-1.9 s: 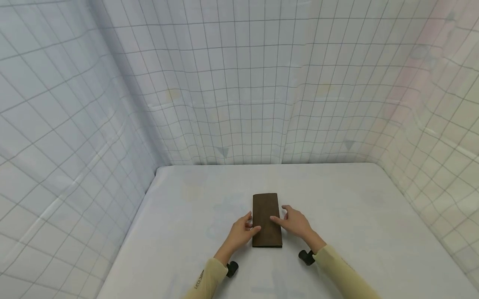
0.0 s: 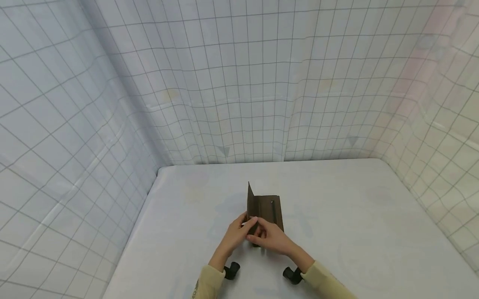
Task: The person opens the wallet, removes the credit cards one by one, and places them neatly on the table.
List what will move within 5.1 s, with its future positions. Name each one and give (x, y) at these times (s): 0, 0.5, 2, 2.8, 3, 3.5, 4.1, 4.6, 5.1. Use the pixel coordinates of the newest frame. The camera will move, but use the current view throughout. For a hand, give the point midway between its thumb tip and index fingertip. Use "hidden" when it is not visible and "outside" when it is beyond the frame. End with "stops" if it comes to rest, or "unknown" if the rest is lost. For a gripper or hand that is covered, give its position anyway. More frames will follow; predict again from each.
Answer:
brown leather wallet: (263, 213) (259, 217) (255, 221) stops
left hand: (245, 214) (236, 219) (221, 229) (224, 230) (226, 228) (233, 228) (235, 235) (231, 238) (229, 239)
right hand: (242, 228) (244, 237) (268, 229) (271, 227) (268, 224) (253, 229) (244, 237) (248, 238) (252, 238)

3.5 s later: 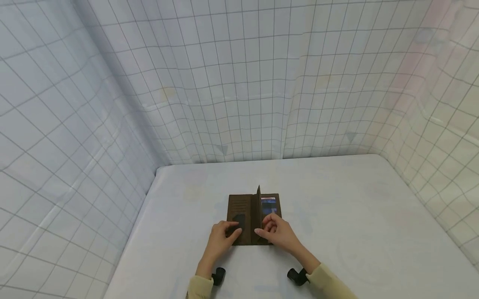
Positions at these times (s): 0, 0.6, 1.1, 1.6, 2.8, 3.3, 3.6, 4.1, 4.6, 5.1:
left hand: (232, 226) (234, 234) (230, 237) stops
right hand: (252, 227) (243, 235) (247, 237) (251, 236) (245, 198) stops

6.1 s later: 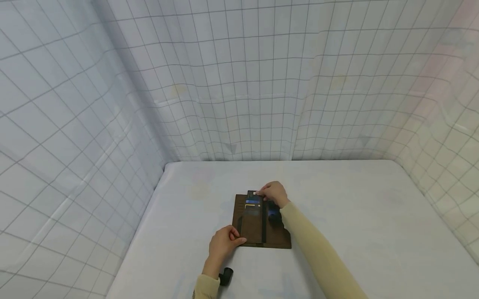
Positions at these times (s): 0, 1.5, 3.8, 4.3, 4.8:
black credit card: (254, 195) (258, 191) (299, 187) (300, 189) (300, 190)
right hand: (251, 193) (260, 189) (300, 189) (302, 191) (302, 193)

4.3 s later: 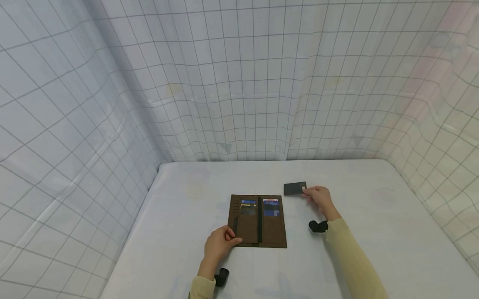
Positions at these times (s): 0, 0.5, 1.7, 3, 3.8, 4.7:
right hand: (296, 190) (297, 192) (298, 194) (297, 194) (256, 198) (247, 202)

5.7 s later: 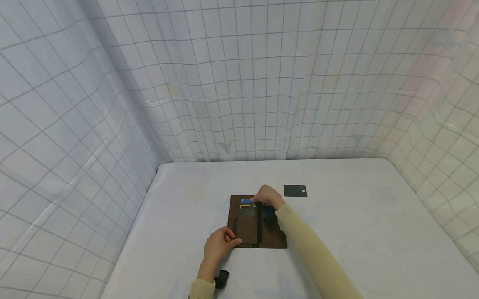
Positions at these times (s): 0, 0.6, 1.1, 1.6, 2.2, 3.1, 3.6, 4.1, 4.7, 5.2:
right hand: (247, 201) (244, 202) (244, 201) (244, 201) (244, 202) (244, 198) (244, 196) (245, 194) (247, 190) (248, 190)

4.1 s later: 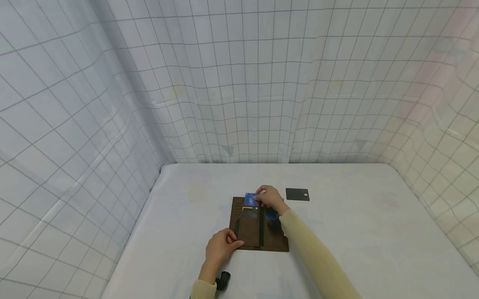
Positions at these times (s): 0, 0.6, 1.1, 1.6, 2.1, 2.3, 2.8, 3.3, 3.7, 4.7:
blue credit card: (251, 200) (252, 198) (252, 198) (253, 196) (256, 196) (257, 196) (258, 196) (259, 195) (264, 192) (303, 183)
right hand: (248, 196) (249, 192) (250, 192) (253, 191) (257, 193) (258, 193) (260, 194) (261, 194) (266, 191) (306, 185)

